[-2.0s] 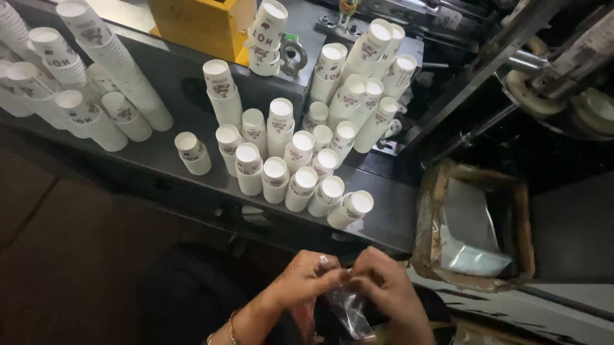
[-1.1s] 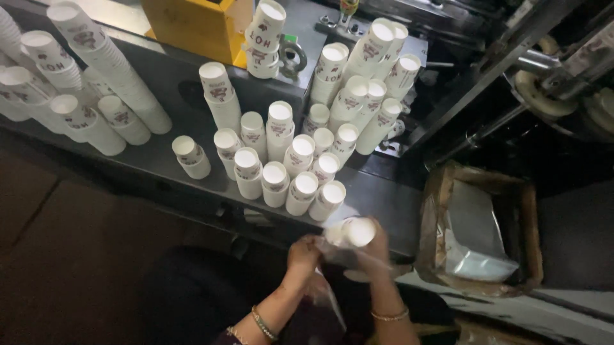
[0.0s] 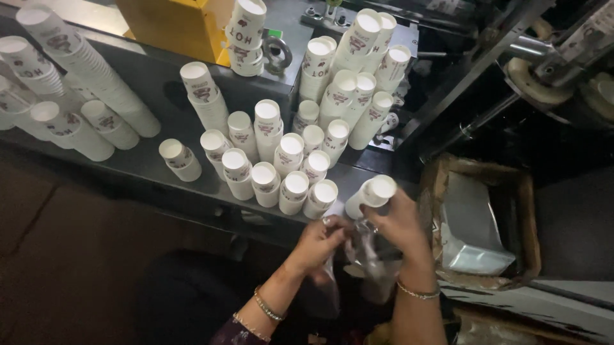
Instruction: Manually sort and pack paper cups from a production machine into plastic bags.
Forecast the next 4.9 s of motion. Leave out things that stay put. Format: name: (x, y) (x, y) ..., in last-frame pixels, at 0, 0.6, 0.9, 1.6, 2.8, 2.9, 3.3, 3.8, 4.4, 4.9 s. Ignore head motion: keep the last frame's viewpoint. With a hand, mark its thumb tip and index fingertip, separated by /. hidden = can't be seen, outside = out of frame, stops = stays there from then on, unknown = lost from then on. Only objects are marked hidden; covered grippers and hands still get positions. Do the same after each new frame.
stack of white paper cups: (369, 197) (365, 199) (365, 199) (358, 318) hidden hidden hidden hidden hidden hidden
clear plastic bag: (369, 254) (385, 240) (394, 184) (357, 304) hidden hidden hidden hidden hidden hidden
stack of white paper cups: (335, 141) (335, 141) (335, 141) (335, 141) (328, 137) (333, 142) (344, 211) stops
clear plastic bag: hidden hidden hidden hidden hidden hidden hidden (336, 254) (358, 255) (361, 284)
bunch of clear plastic bags: (324, 287) (334, 294) (361, 275) (326, 301) hidden hidden hidden (327, 292) (282, 268) (315, 295)
left hand: (346, 233)/(351, 231) (357, 227)/(361, 223) (352, 204)/(353, 202) (350, 249)/(354, 246) (318, 200)/(314, 195) (321, 199)/(315, 196) (320, 217)/(317, 211) (333, 230)/(329, 224) (282, 227)/(287, 234) (335, 268)/(348, 266)
right hand: (364, 205)/(377, 183) (386, 216)/(381, 217) (376, 177)/(381, 175) (359, 270)/(356, 266) (320, 157)/(332, 137) (323, 164)/(333, 146) (344, 231)/(344, 216) (337, 270)/(333, 260) (368, 264)/(359, 253) (346, 276)/(339, 258)

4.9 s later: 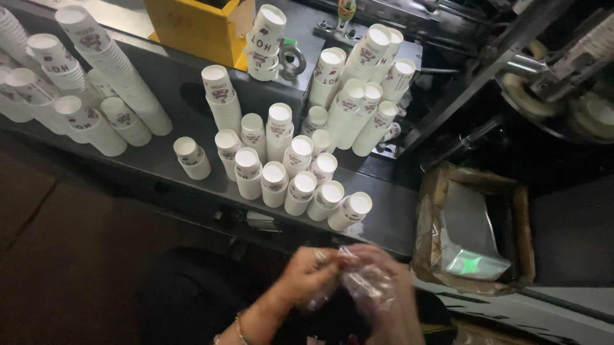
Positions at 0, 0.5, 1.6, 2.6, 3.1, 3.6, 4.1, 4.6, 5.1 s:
stack of white paper cups: (350, 211) (350, 211) (355, 300) hidden hidden hidden hidden hidden hidden
clear plastic bag: (365, 283) (359, 296) (355, 293) hidden hidden hidden hidden hidden hidden
stack of white paper cups: (375, 128) (375, 128) (375, 128) (375, 128) (372, 154) (348, 215) (344, 216) (344, 219) (348, 214)
bunch of clear plastic bags: (319, 292) hidden hidden (306, 288) (296, 285) (304, 288) (319, 272) (319, 278) (315, 293)
left hand: (340, 267)/(352, 266) (353, 286)/(350, 281) (346, 242)/(348, 236) (337, 250)/(339, 248) (324, 246)/(325, 247) (331, 248)/(332, 249) (344, 227)/(342, 232) (346, 234)/(347, 227) (345, 245)/(340, 241)
right hand: (351, 275)/(345, 256) (361, 274)/(364, 275) (366, 257)/(361, 255) (409, 181)/(404, 175) (363, 176)/(377, 156) (352, 234)/(351, 219) (358, 229)/(363, 197) (356, 231)/(364, 205) (388, 186)/(403, 174)

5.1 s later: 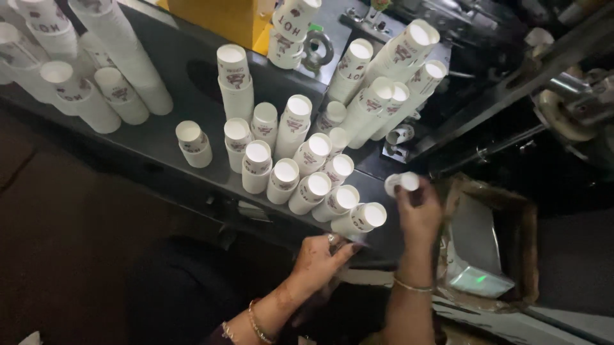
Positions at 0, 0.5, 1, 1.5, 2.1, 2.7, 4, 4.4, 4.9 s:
stack of white paper cups: (358, 220) (358, 220) (358, 220) (358, 220) (358, 220) (345, 271) hidden hidden hidden
clear plastic bag: hidden (348, 259) (365, 292) (353, 295) (381, 247) (341, 273) hidden hidden hidden
stack of white paper cups: (337, 171) (337, 171) (337, 171) (337, 171) (337, 171) (337, 171) (337, 171) (352, 166) (371, 211)
left hand: (356, 246)/(349, 241) (346, 230)/(351, 219) (352, 260)/(347, 266) (335, 259)/(339, 265) (353, 230)/(353, 233) (335, 234)/(337, 229) (351, 264)/(347, 264) (344, 259)/(341, 261) (349, 256)/(349, 259)
right hand: (400, 188)/(416, 178) (352, 280)/(350, 272) (384, 298)/(384, 303) (376, 257)/(365, 269) (404, 220)/(406, 219) (367, 229)/(367, 225) (386, 206)/(390, 192) (360, 170)/(371, 161) (398, 240)/(406, 234)

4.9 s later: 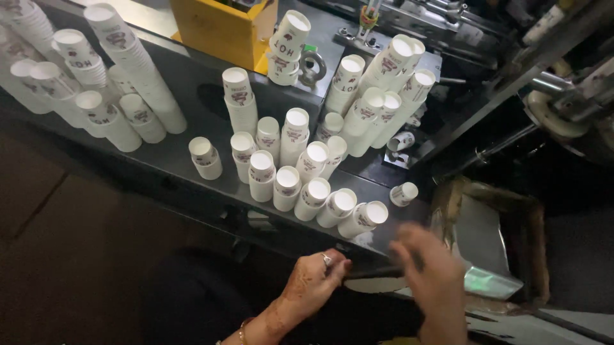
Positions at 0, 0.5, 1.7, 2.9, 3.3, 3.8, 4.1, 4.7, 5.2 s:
stack of white paper cups: (363, 219) (363, 219) (363, 219) (420, 320) hidden hidden hidden hidden hidden
clear plastic bag: hidden (355, 288) (396, 233) (419, 319) hidden hidden hidden hidden hidden
stack of white paper cups: (336, 208) (336, 208) (336, 208) (336, 208) (349, 175) (358, 175) stops
long stack of white paper cups: hidden hidden hidden outside outside outside outside (335, 255) (364, 228)
left hand: (347, 265)/(346, 267) (345, 253)/(346, 255) (354, 226)/(357, 222) (364, 278)/(362, 268) (354, 209)/(351, 207) (360, 208)/(357, 207) (364, 207)/(360, 207) (242, 204)/(291, 194) (339, 249)/(331, 225)
right hand: (393, 246)/(401, 240) (380, 296)/(377, 297) (403, 203)/(399, 205) (428, 334)/(435, 316) outside outside unknown

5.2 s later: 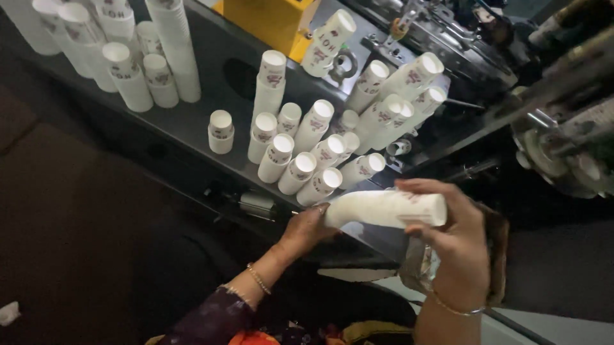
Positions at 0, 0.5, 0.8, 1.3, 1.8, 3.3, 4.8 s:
long stack of white paper cups: (384, 209) (369, 194) (365, 190) (394, 192) (351, 211) (362, 181) (362, 181)
tall stack of white paper cups: (390, 125) hidden hidden hidden hidden hidden (418, 146)
left hand: (338, 232)/(332, 208) (316, 218)/(317, 215) (322, 214)/(333, 200) (331, 210)/(330, 211) (321, 220)/(320, 219) (333, 225)/(339, 216) (344, 223)/(352, 219)
right hand: (402, 221)/(413, 187) (354, 211)/(367, 186) (355, 210)/(371, 186) (363, 210)/(374, 193) (336, 226)/(347, 211) (405, 192)/(429, 186) (423, 146)/(442, 124)

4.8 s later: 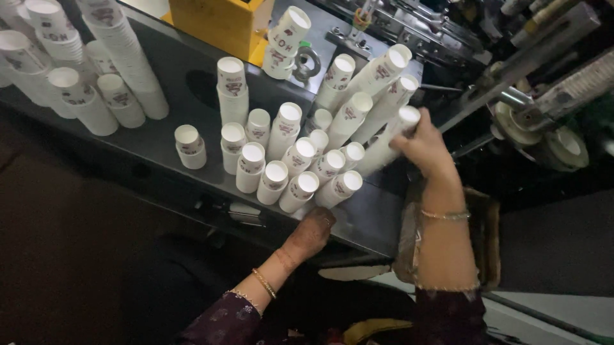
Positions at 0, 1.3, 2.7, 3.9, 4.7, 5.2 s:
tall stack of white paper cups: (389, 142) (348, 216) (345, 217) (344, 204) (321, 206) (320, 206)
short stack of white paper cups: (190, 147) (190, 147) (190, 147) (190, 147) (190, 147) (235, 203)
left hand: (326, 227)/(334, 222) (318, 230)/(314, 218) (326, 232)/(318, 213) (322, 217)/(318, 220) (209, 178)/(202, 177) (240, 221)/(225, 201)
right hand: (393, 141)/(409, 117) (333, 230)/(341, 209) (327, 230)/(338, 206) (331, 215)/(345, 196) (314, 221)/(326, 207) (337, 252)/(335, 232)

